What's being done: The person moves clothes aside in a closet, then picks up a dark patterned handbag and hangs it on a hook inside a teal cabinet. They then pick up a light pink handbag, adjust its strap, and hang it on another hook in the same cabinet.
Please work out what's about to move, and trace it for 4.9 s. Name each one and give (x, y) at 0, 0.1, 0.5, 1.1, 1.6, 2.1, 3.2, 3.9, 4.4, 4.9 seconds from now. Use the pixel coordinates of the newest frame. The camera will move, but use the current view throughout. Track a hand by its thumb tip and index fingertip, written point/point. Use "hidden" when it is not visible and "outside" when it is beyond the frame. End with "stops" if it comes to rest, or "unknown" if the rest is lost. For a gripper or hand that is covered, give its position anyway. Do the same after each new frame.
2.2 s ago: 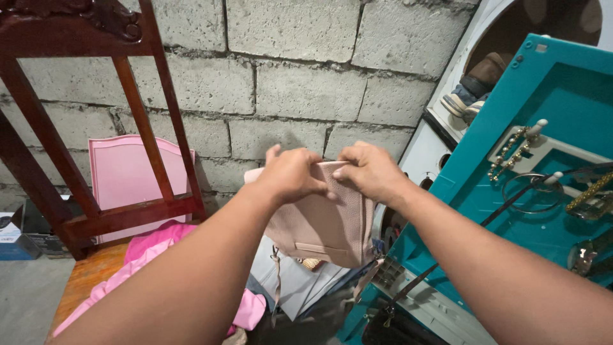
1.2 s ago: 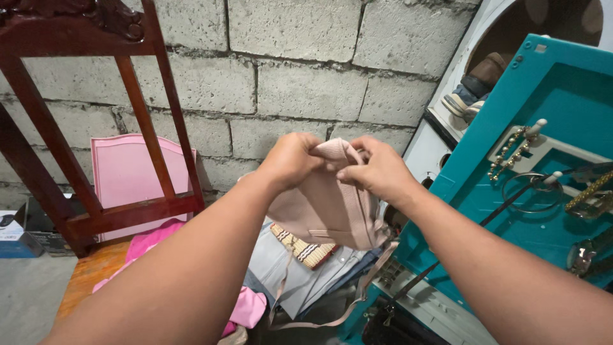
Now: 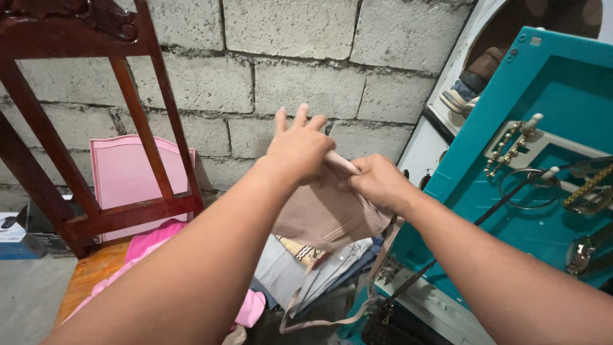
light pink handbag: (324, 206) (324, 205) (315, 203) (316, 211) (315, 206) (315, 221) (292, 231) (288, 229) (288, 223) (283, 234)
left hand: (315, 181)/(329, 155) (317, 185)/(328, 161) (309, 175)/(315, 168) (329, 199)/(326, 175) (314, 179)/(323, 174) (339, 199)/(329, 168) (318, 208)/(304, 190) (322, 143)/(322, 147) (322, 141)/(324, 140) (332, 172)/(311, 162)
right hand: (344, 186)/(340, 180) (346, 184)/(345, 179) (346, 209)/(347, 174) (342, 196)/(340, 182) (347, 193)/(345, 157) (336, 176)/(329, 165) (341, 136)/(339, 134) (347, 153)/(348, 151) (336, 166)/(351, 142) (337, 164)/(356, 163)

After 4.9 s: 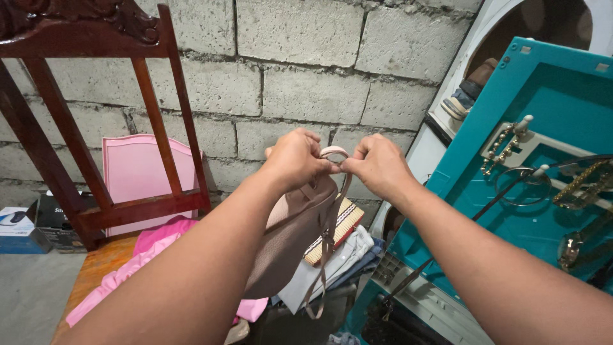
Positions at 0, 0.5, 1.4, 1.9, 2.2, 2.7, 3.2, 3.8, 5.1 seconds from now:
light pink handbag: (289, 232) (293, 230) (327, 266) (349, 267) (351, 243) (349, 235) (334, 234) (341, 255) (336, 257)
left hand: (337, 174)/(317, 165) (328, 160)/(311, 161) (350, 163)/(334, 171) (382, 171)/(358, 177) (361, 164)/(339, 182) (338, 231)/(329, 190) (322, 227)/(315, 205) (317, 233)/(318, 209) (328, 217)/(317, 204)
right hand: (343, 167)/(361, 166) (338, 181)/(338, 178) (331, 201)/(322, 193) (329, 211)/(330, 201) (359, 193)/(355, 187) (390, 168)/(381, 167) (387, 182)/(404, 167) (372, 197)/(371, 195) (363, 220)/(348, 189)

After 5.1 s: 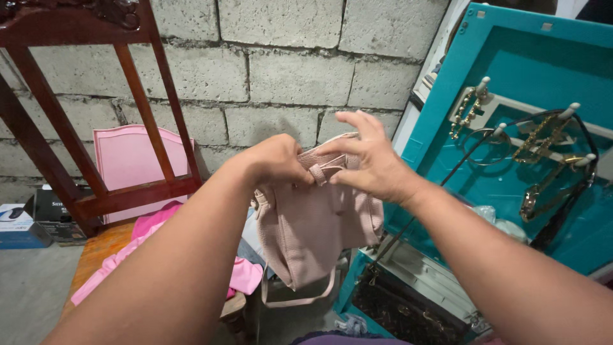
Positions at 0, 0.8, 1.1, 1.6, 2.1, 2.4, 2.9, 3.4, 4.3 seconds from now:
light pink handbag: (316, 220) (318, 227) (319, 227) (315, 221) (317, 217) (319, 214) (325, 201) (331, 210) (341, 240)
left hand: (308, 184)/(298, 175) (315, 186)/(309, 176) (316, 186)/(312, 178) (319, 186)/(308, 171) (320, 188)/(313, 174) (319, 196)/(321, 171) (309, 185)/(305, 161) (323, 160)/(321, 157) (330, 177)/(333, 178)
right hand: (340, 185)/(324, 156) (333, 185)/(326, 166) (334, 188)/(325, 167) (337, 175)/(337, 166) (341, 171)/(345, 156) (347, 193)/(339, 159) (362, 183)/(366, 164) (375, 191)/(378, 183) (383, 215)/(383, 188)

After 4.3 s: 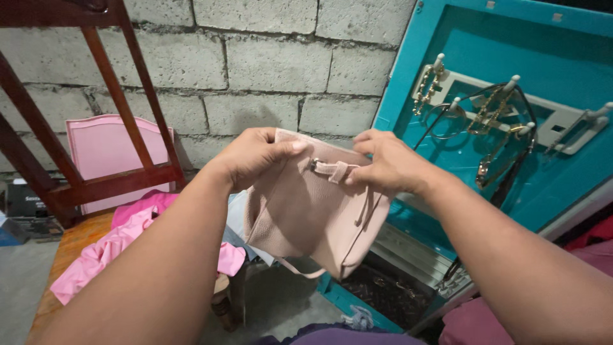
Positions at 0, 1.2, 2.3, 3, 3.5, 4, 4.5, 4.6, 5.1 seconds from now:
light pink handbag: (314, 206) (310, 206) (299, 221) (296, 234) (253, 240) (275, 258) (252, 230) (249, 229) (265, 250)
left hand: (301, 145)/(305, 148) (294, 129)/(327, 172) (300, 183)/(309, 207) (313, 126)/(326, 106) (320, 168)/(360, 143) (303, 139)/(328, 119) (299, 130)/(310, 106) (297, 124)/(305, 102) (311, 130)/(316, 128)
right hand: (353, 182)/(354, 158) (349, 191)/(345, 176) (336, 209)/(337, 195) (337, 234)/(339, 218) (322, 199)/(331, 165) (375, 183)/(378, 185) (410, 156)/(408, 153) (410, 149)/(414, 147) (400, 137)/(408, 136)

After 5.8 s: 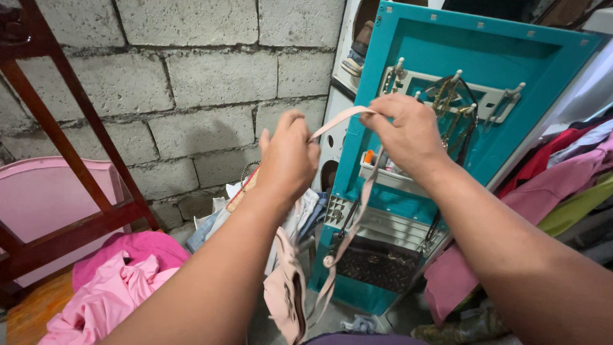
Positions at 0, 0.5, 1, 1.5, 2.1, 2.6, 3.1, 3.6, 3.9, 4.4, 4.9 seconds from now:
light pink handbag: (285, 292) (288, 306) (289, 304) (321, 294) (356, 292) (352, 306) (377, 303) (370, 297) (366, 306) (373, 303) (358, 292)
left hand: (314, 144)/(309, 141) (291, 133)/(285, 132) (293, 111)/(288, 110) (335, 99)/(329, 100) (367, 127)/(358, 127) (369, 129)/(361, 132) (382, 127)/(381, 135) (401, 131)/(400, 136) (399, 144)/(396, 148) (372, 124)/(363, 122) (375, 103)/(366, 102)
right hand: (367, 120)/(367, 113) (371, 151)/(372, 149) (369, 167)/(373, 165) (378, 162)/(378, 164) (397, 161)/(399, 160) (402, 170)/(407, 173) (407, 180)/(409, 179) (413, 214)/(409, 213) (409, 219)/(409, 220) (398, 214)/(412, 215) (404, 240)/(389, 228)

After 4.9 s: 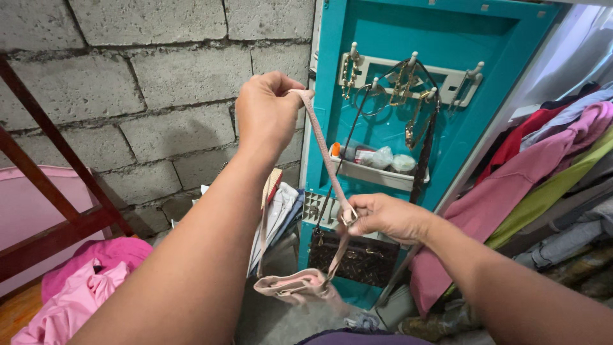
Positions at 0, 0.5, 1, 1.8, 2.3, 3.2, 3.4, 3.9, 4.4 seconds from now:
light pink handbag: (299, 289) (308, 313) (320, 284) (319, 302) (311, 295) (320, 298) (316, 300) (321, 292) (328, 297)
left hand: (308, 93)/(301, 92) (306, 103)/(300, 103) (291, 97)/(293, 103) (302, 100)/(305, 103) (333, 151)/(329, 150) (304, 136)/(290, 137) (309, 148)/(305, 141) (320, 139)/(317, 136) (314, 129)/(315, 136)
right hand: (354, 233)/(340, 222) (341, 238)/(342, 235) (365, 212)/(364, 208) (361, 169)/(356, 171) (364, 154)/(360, 156) (367, 152)/(363, 156) (374, 143)/(368, 148) (377, 149)/(365, 154) (379, 150)/(369, 158)

